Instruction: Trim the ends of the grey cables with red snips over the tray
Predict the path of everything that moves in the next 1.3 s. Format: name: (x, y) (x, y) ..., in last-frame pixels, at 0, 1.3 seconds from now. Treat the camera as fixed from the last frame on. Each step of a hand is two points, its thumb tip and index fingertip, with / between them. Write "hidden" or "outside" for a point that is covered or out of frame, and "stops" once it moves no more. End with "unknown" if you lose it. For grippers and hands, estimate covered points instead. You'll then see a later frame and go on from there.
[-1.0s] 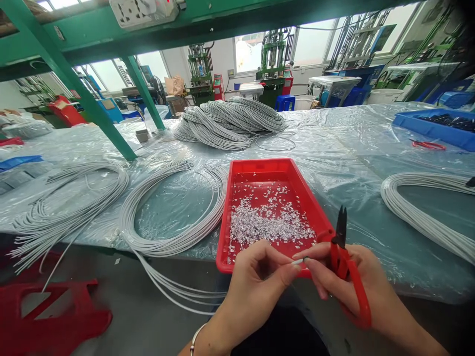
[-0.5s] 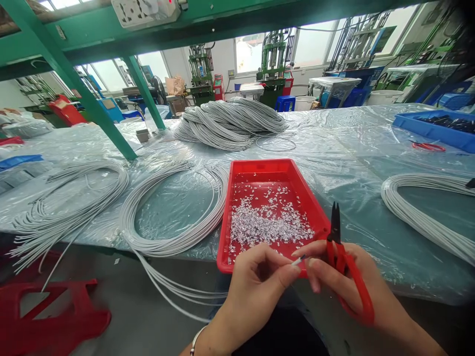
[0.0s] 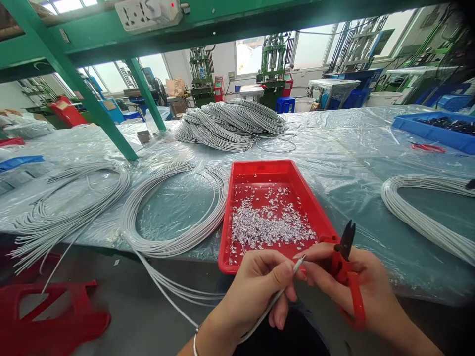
red-handled snips: (344, 267) (313, 230)
bunch of grey cables: (294, 269) (276, 251)
left hand: (295, 258)/(301, 282) (281, 247)/(281, 245)
right hand: (299, 259)/(298, 267) (305, 237)/(297, 221)

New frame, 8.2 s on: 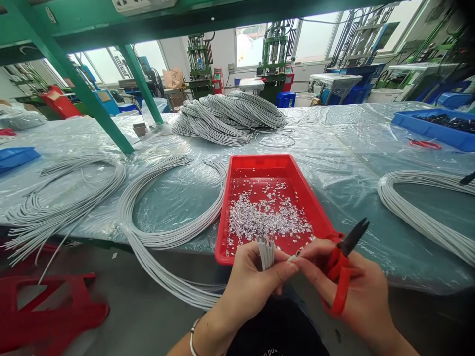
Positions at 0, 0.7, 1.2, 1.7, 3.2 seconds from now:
red-handled snips: (341, 261) (343, 272) (325, 243) (313, 225) (310, 268)
bunch of grey cables: (266, 257) (265, 261) (262, 254) (262, 244) (250, 243)
left hand: (311, 261)/(291, 269) (298, 259)/(291, 271) (287, 248)/(287, 256) (300, 244)/(286, 254) (280, 235)/(277, 243)

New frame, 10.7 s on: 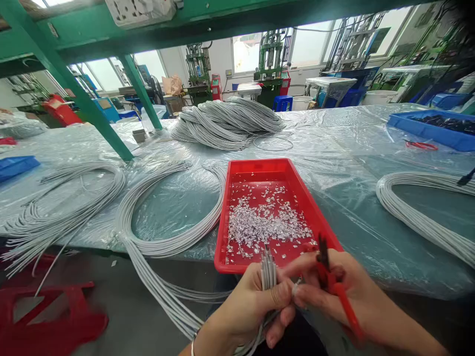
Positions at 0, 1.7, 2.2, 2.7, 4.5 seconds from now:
red-handled snips: (331, 282) (323, 271) (308, 276) (315, 277) (321, 287)
bunch of grey cables: (269, 275) (240, 259) (244, 264) (244, 261) (249, 275)
left hand: (292, 281)/(296, 304) (272, 253)/(271, 255) (280, 260)/(277, 262) (280, 259)/(278, 260) (286, 268)/(287, 270)
right hand: (288, 283)/(281, 276) (322, 325)/(307, 250) (312, 300)/(303, 263) (320, 298)/(300, 271) (327, 319)/(303, 270)

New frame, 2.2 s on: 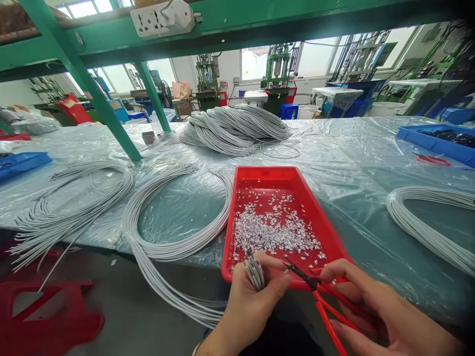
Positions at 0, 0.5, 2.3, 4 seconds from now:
red-handled snips: (320, 291) (327, 292) (333, 303) (320, 225)
bunch of grey cables: (255, 274) (255, 271) (259, 286) (258, 272)
left hand: (293, 273)/(288, 274) (292, 272)/(290, 272) (299, 281)/(299, 283) (297, 272)/(290, 277)
right hand: (324, 317)/(314, 277) (332, 316)/(310, 285) (341, 339)/(313, 284) (303, 231)/(304, 239)

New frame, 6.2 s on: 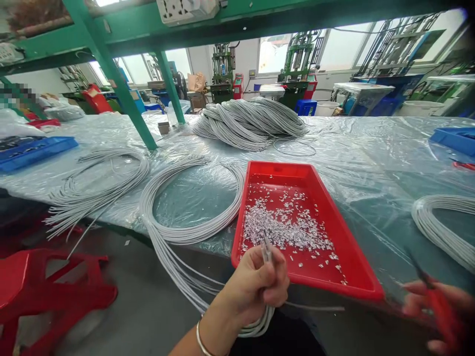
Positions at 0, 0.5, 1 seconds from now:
bunch of grey cables: (267, 257) (273, 268) (272, 269)
left hand: (272, 262)/(283, 267) (311, 274)/(289, 273) (321, 277)/(293, 280)

